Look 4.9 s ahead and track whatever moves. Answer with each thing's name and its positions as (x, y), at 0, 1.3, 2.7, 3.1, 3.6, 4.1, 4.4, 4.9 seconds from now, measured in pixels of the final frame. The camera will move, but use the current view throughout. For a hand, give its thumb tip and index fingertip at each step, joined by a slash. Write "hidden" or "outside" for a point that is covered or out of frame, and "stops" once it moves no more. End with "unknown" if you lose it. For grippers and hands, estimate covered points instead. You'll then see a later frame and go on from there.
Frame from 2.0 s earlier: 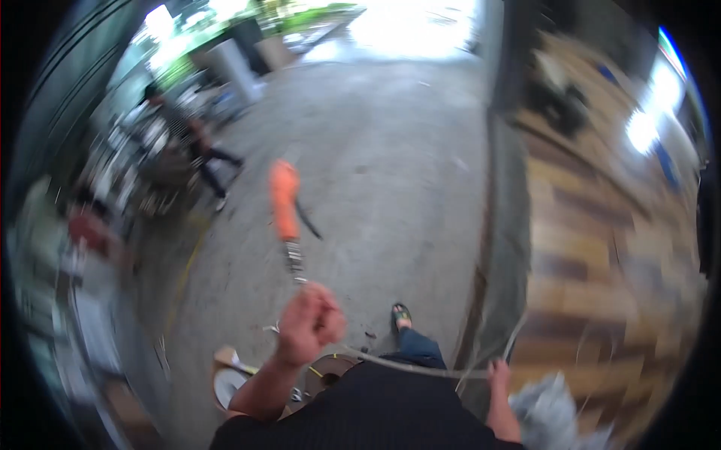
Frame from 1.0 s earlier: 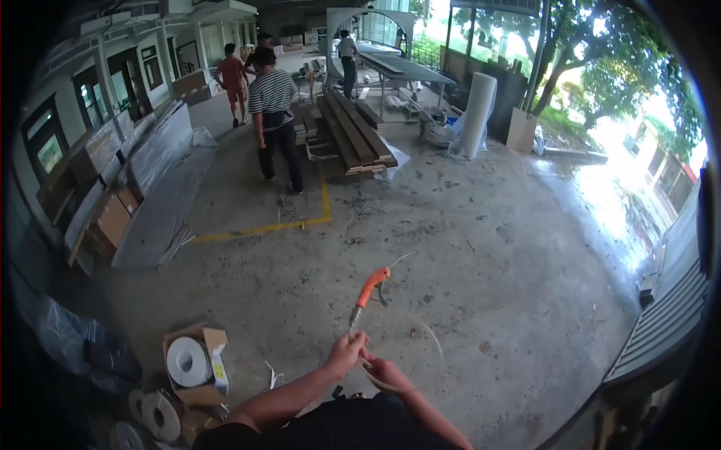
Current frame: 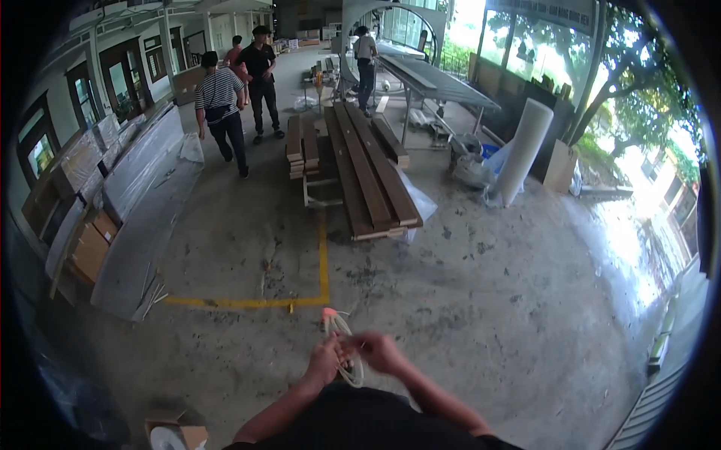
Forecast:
orange air blow gun with hose: (329, 316) (261, 183) (229, 116) (247, 98) (270, 81) (297, 68) (304, 66) (322, 66)
left hand: (328, 333)/(341, 334) (252, 179)/(257, 175) (225, 115)/(227, 113) (245, 99)/(246, 97) (269, 82)/(270, 82) (295, 69)/(295, 70) (302, 67)/(302, 69) (316, 67)/(316, 69)
right hand: (360, 341)/(356, 333) (355, 170)/(357, 174) (270, 115)/(271, 118) (281, 107)/(281, 110) (292, 111)/(292, 114) (321, 79)/(322, 81) (327, 79)/(329, 79) (321, 68)/(322, 69)

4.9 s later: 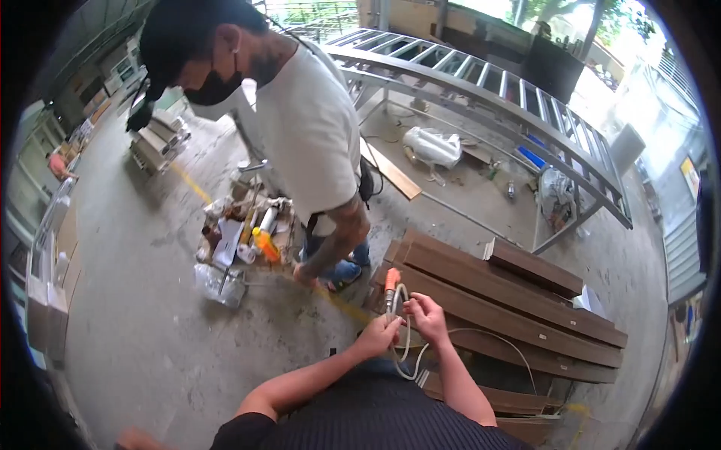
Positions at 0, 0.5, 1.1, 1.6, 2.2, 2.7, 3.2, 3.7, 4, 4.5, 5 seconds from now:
orange air blow gun with hose: (392, 280) (417, 244) (427, 219) (460, 183) (387, 136) (407, 102) (404, 74) (390, 60) (377, 52) (370, 53) (349, 43)
long thin brown wood trim strip: hidden hidden hidden hidden hidden (414, 57) (414, 57) (414, 57) (355, 51) (349, 49) (351, 40)
left hand: (400, 320)/(404, 327) (385, 304)/(385, 296) (363, 279)/(358, 277) (378, 233)/(375, 232) (367, 146)/(368, 150) (361, 115)/(360, 118) (358, 84)/(356, 87) (320, 55)/(317, 55) (311, 48)/(304, 48) (308, 37)/(306, 39) (314, 10)/(314, 11)
right hand: (415, 301)/(412, 296) (409, 266)/(411, 263) (432, 240)/(433, 232) (454, 198)/(457, 196) (382, 146)/(390, 140) (401, 106)/(404, 106) (402, 77)/(401, 77) (383, 62)/(385, 64) (371, 54)/(374, 55) (364, 55)/(368, 56) (351, 42)/(352, 44)

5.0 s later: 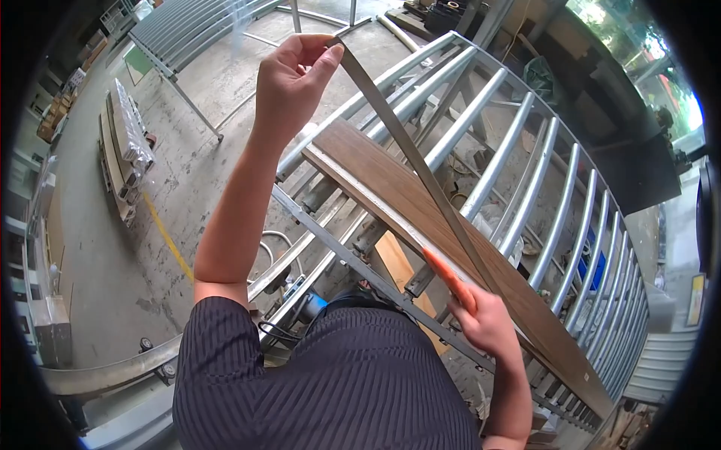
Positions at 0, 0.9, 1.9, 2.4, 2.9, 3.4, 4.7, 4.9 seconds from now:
orange air blow gun with hose: (448, 279) (417, 264) (447, 334) (536, 410) outside outside outside outside
long thin brown wood trim strip: (456, 225) (586, 370) (565, 405) (561, 377) outside stops
left hand: (338, 49)/(335, 44) (276, 60)/(276, 44) (316, 82)/(315, 70) (351, 143)/(352, 128) (507, 298)/(521, 292) (438, 428)/(455, 424) (429, 405)/(428, 408) (433, 415)/(452, 408)
right hand: (455, 307)/(454, 295) (420, 305)/(425, 292) (436, 356)/(442, 351) (520, 413)/(523, 415) outside outside/(436, 441) outside outside

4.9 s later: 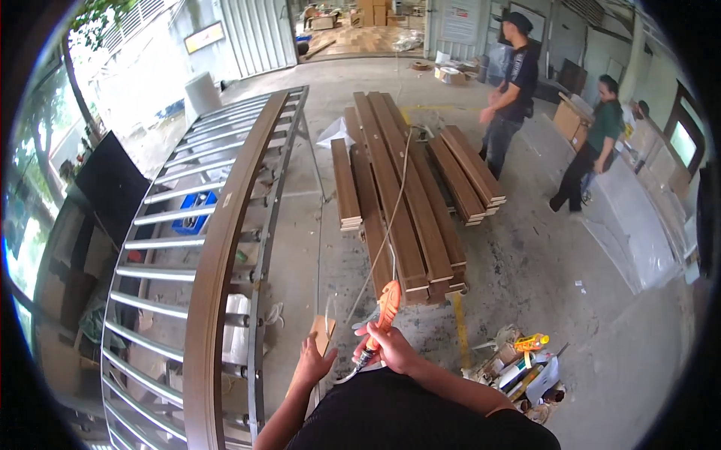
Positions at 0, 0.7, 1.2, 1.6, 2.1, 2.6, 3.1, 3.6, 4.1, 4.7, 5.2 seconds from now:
orange air blow gun with hose: (388, 308) (513, 272) (523, 261) (495, 201) (470, 208) (374, 216) (336, 161) (240, 223) (221, 243) (222, 245) (219, 262)
left hand: (336, 353)/(320, 336) (325, 306)/(323, 308) (326, 328)/(326, 325) (320, 340)/(314, 329) (293, 321)/(285, 312) (277, 340)/(270, 337) (212, 358)/(196, 356) (215, 407)/(195, 409) (218, 421)/(204, 424) (202, 426)/(196, 435) outside
right hand: (373, 324)/(360, 333) (496, 275)/(491, 278) (517, 241)/(511, 243) (479, 215)/(472, 207) (452, 224)/(448, 219) (354, 246)/(352, 246) (325, 204)/(322, 200) (257, 250)/(258, 253) (240, 264)/(241, 268) stops

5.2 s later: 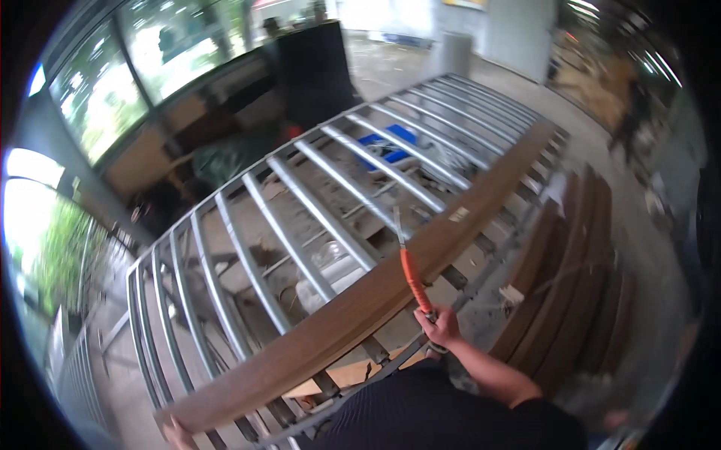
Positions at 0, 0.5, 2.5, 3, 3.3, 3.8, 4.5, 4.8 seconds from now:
orange air blow gun with hose: (413, 280) (420, 282) (547, 157) (521, 144) (495, 161) (499, 173) (485, 173) (491, 176)
long thin brown wood trim strip: (400, 295) (419, 286) hidden (424, 235) (421, 234) (425, 241) (422, 237) (433, 238)
left hand: (174, 403)/(170, 402) (157, 408)/(161, 399) unknown
right hand: (428, 311)/(431, 312) (421, 313)/(426, 312) (511, 178)/(513, 174) (493, 174)/(494, 170) (480, 194)/(481, 192) (478, 201)/(479, 198) (469, 207)/(473, 199) (476, 210)/(480, 202)

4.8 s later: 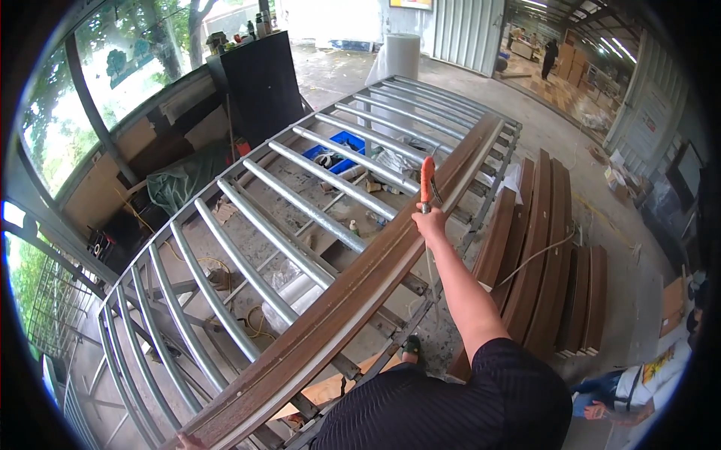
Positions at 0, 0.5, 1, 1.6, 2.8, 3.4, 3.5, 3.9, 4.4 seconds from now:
orange air blow gun with hose: (427, 179) (421, 178) (397, 222) (370, 343) (417, 327) (462, 348) (460, 357) (354, 411) (256, 429)
long thin brown wood trim strip: (377, 250) (310, 316) (275, 347) (433, 230) stops
crumpled beige rag: hidden hidden hidden hidden outside outside outside (515, 403) (316, 363)
left hand: (180, 430)/(178, 431) (185, 428)/(187, 430) (198, 431)/(194, 428) (388, 382)/(377, 357) (425, 344)/(413, 343) (462, 365)/(454, 364) (461, 374)/(455, 373) (379, 418)/(380, 426) (282, 437)/(293, 440)
right hand: (416, 215)/(420, 206) (413, 212)/(414, 206) (401, 259)/(398, 250) (394, 373)/(396, 369) outside outside outside (525, 409)/(524, 401) (334, 400)/(327, 387)

